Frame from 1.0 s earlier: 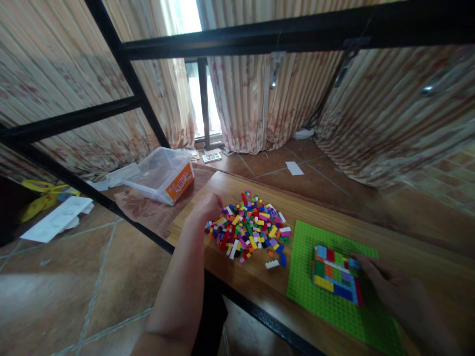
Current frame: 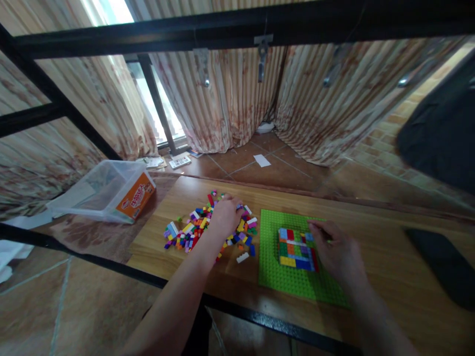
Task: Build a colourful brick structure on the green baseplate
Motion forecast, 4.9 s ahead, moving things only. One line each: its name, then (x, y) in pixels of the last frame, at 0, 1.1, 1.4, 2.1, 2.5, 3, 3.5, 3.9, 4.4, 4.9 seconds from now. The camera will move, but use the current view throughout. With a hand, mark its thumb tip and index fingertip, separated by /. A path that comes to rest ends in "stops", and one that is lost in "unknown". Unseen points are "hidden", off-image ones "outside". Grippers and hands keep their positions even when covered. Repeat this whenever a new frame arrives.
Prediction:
white brick: (243, 257) (243, 257) (243, 257) (243, 257) (243, 257) (243, 257) (243, 257) (243, 257) (241, 259) (307, 238)
light purple brick: hidden (291, 236) (312, 228) (306, 233) stops
left hand: (241, 209)/(243, 208) (298, 236)/(291, 245) (296, 233)/(285, 243) (287, 231)/(281, 239) (287, 233)/(281, 241) (287, 234)/(284, 239) (260, 211)/(258, 215) (249, 208)/(251, 216) (244, 212)/(245, 218) (252, 214)/(251, 223)
right hand: (313, 227)/(307, 225) (287, 243)/(283, 233) (311, 233)/(305, 224) (305, 236)/(298, 233) (304, 236)/(297, 234) (303, 236)/(295, 234) (314, 233)/(306, 230) (260, 256)/(253, 252) (244, 259)/(238, 259) (307, 241)/(307, 241)

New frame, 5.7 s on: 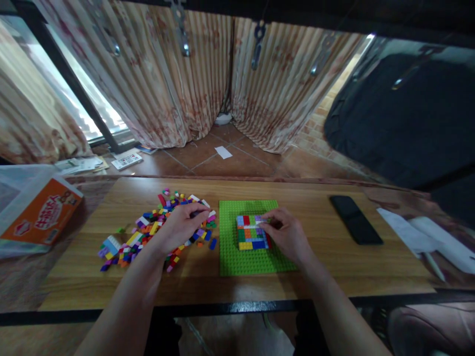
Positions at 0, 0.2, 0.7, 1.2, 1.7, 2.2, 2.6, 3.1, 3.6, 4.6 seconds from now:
small light blue brick: hidden hidden hidden hidden (212, 213) (207, 210) (202, 207) (204, 207) (209, 216) (192, 222)
left hand: (213, 213)/(214, 214) (213, 213)/(214, 215) (215, 214)/(214, 214) (220, 217)/(219, 218) (221, 217)/(223, 212) (211, 206)/(209, 210) (209, 210)/(212, 210) (206, 210)/(211, 209) (212, 223)/(211, 218) (190, 227)/(202, 224)
right hand: (261, 223)/(261, 222) (271, 211)/(270, 210) (258, 214)/(254, 215) (259, 213)/(253, 217) (282, 201)/(268, 207) (223, 248)/(215, 247) (212, 253)/(204, 251) (213, 251)/(204, 250) (212, 248)/(202, 243) (208, 257)/(204, 249)

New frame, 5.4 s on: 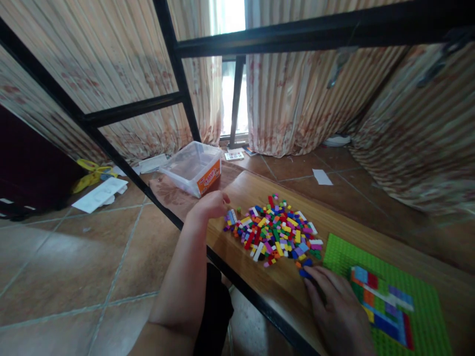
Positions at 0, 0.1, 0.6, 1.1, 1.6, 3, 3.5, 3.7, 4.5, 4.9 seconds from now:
long white brick: (233, 216) (233, 216) (245, 208) (249, 203) hidden (395, 294) (370, 281) (371, 281) (374, 284) (370, 282)
left hand: (225, 215)/(229, 205) (225, 222)/(231, 209) (239, 221)/(243, 217) (248, 209)/(245, 198) (254, 210)/(251, 205) (350, 264)/(364, 265) (355, 273)/(361, 273) (358, 274)/(359, 271) stops
right hand: (307, 283)/(305, 269) (307, 283)/(305, 269) (306, 281)/(305, 268) (307, 278)/(303, 267) (311, 274)/(301, 266) (414, 306)/(401, 298) (389, 292)/(380, 286) (387, 290)/(380, 285) (396, 291)/(393, 279) (387, 286)/(385, 276)

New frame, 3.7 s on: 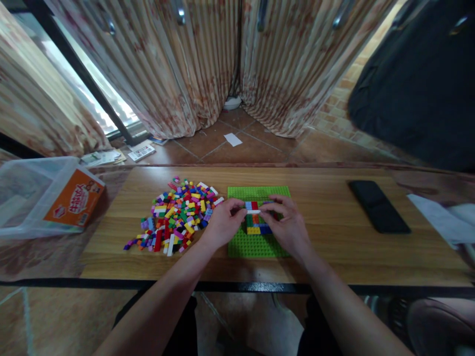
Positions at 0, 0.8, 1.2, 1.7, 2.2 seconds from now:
left hand: (246, 211)/(248, 208) (247, 211)/(248, 208) (248, 211)/(248, 208) (246, 210)/(247, 206) (200, 181)/(200, 179)
right hand: (261, 212)/(258, 210) (264, 209)/(265, 201) (261, 208)/(263, 201) (268, 204)/(266, 199) (264, 209)/(260, 205)

